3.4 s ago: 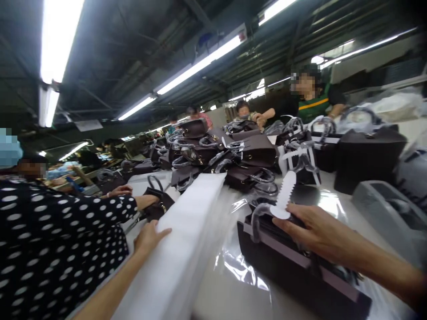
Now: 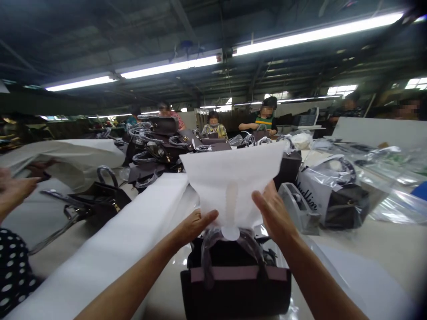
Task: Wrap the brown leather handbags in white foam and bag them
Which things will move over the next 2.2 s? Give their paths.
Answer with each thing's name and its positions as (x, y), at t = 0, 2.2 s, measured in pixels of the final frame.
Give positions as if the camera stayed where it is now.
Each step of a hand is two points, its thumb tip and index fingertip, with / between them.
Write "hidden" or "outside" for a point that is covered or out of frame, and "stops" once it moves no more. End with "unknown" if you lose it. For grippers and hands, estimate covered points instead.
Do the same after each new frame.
brown leather handbag: (235, 280) (210, 270)
white foam sheet: (232, 187) (229, 220)
left hand: (219, 211)/(226, 219) (234, 254)/(234, 238)
right hand: (255, 193)/(257, 171) (247, 249)/(243, 233)

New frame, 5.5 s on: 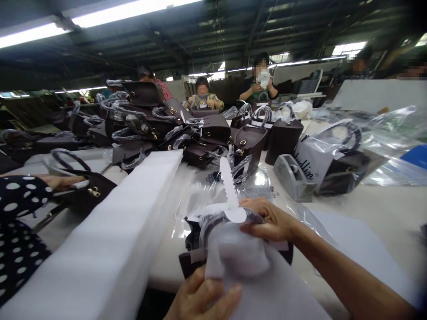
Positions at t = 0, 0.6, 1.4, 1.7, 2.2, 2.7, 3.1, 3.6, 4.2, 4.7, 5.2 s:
brown leather handbag: (234, 253) (227, 262) (235, 249) (241, 243) (232, 225) (235, 211) (240, 232) (241, 242) (241, 226) (239, 225) (238, 224)
white foam sheet: (247, 271) (239, 286) (243, 299) (247, 272) (236, 221) (238, 197) (243, 205) (243, 222) (242, 214) (240, 215) (237, 212)
right hand: (243, 232)/(259, 229) (276, 307)/(263, 301) (280, 309)/(264, 292) (277, 278)/(263, 277) (268, 277)/(274, 245) (255, 239)/(255, 240) (268, 261)/(268, 261) (271, 267)/(279, 273) (270, 251)/(273, 243) (268, 261)/(265, 253) (258, 263)/(246, 254)

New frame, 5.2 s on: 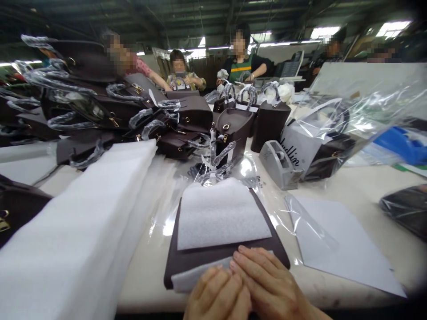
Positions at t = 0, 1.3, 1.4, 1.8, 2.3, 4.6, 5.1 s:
brown leather handbag: (223, 233) (221, 243) (220, 244) (224, 242) (227, 244) hidden hidden
white foam sheet: (222, 218) (218, 243) (217, 244) (221, 242) (224, 241) hidden hidden
piece of clear tape: hidden hidden hidden hidden hidden (298, 159) (305, 172)
left hand: (231, 294)/(237, 288) (234, 280)/(246, 275) (233, 279)/(245, 275) (232, 278)/(246, 273) (262, 319)/(268, 306) unknown
right hand: (250, 285)/(235, 273) (277, 295)/(247, 271) (277, 299)/(247, 272) (270, 296)/(248, 273) (269, 296)/(248, 273) (295, 154)/(294, 157) (310, 170)/(309, 174)

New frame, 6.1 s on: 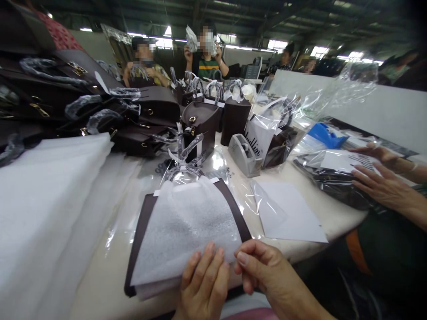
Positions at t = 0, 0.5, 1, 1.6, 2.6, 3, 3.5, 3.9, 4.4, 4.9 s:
brown leather handbag: (188, 236) (186, 237) (188, 236) (191, 236) (184, 244) (183, 249) (181, 249) (181, 252) (178, 258) (184, 246)
white foam sheet: (185, 233) (183, 234) (186, 234) (187, 234) (181, 232) (178, 241) (178, 245) (175, 250) (174, 258) (176, 249)
piece of clear tape: (234, 258) (229, 258) (228, 266) (231, 259) hidden hidden hidden hidden hidden hidden
left hand: (222, 280)/(228, 267) (226, 270)/(230, 250) (225, 267)/(231, 250) (226, 274)/(233, 248) unknown
right hand: (237, 254)/(238, 262) (227, 255)/(230, 267) (232, 272)/(232, 267) (246, 268)/(235, 271) (151, 307)/(144, 266) (156, 272)/(142, 266) (167, 280)/(146, 270) (163, 312)/outside outside outside/(155, 295)

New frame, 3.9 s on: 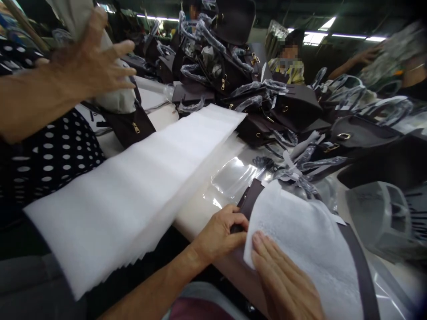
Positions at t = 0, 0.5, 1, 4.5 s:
brown leather handbag: (304, 253) (300, 257) (297, 249) (302, 238)
white foam sheet: (304, 249) (297, 252) (298, 247) (300, 239)
left hand: (251, 236)/(252, 237) (241, 227)/(245, 220) (240, 254)/(248, 234) (241, 244)/(251, 217)
right hand: (269, 279)/(252, 262) (262, 280)/(241, 259) (278, 304)/(276, 263) (395, 287)/(374, 292)

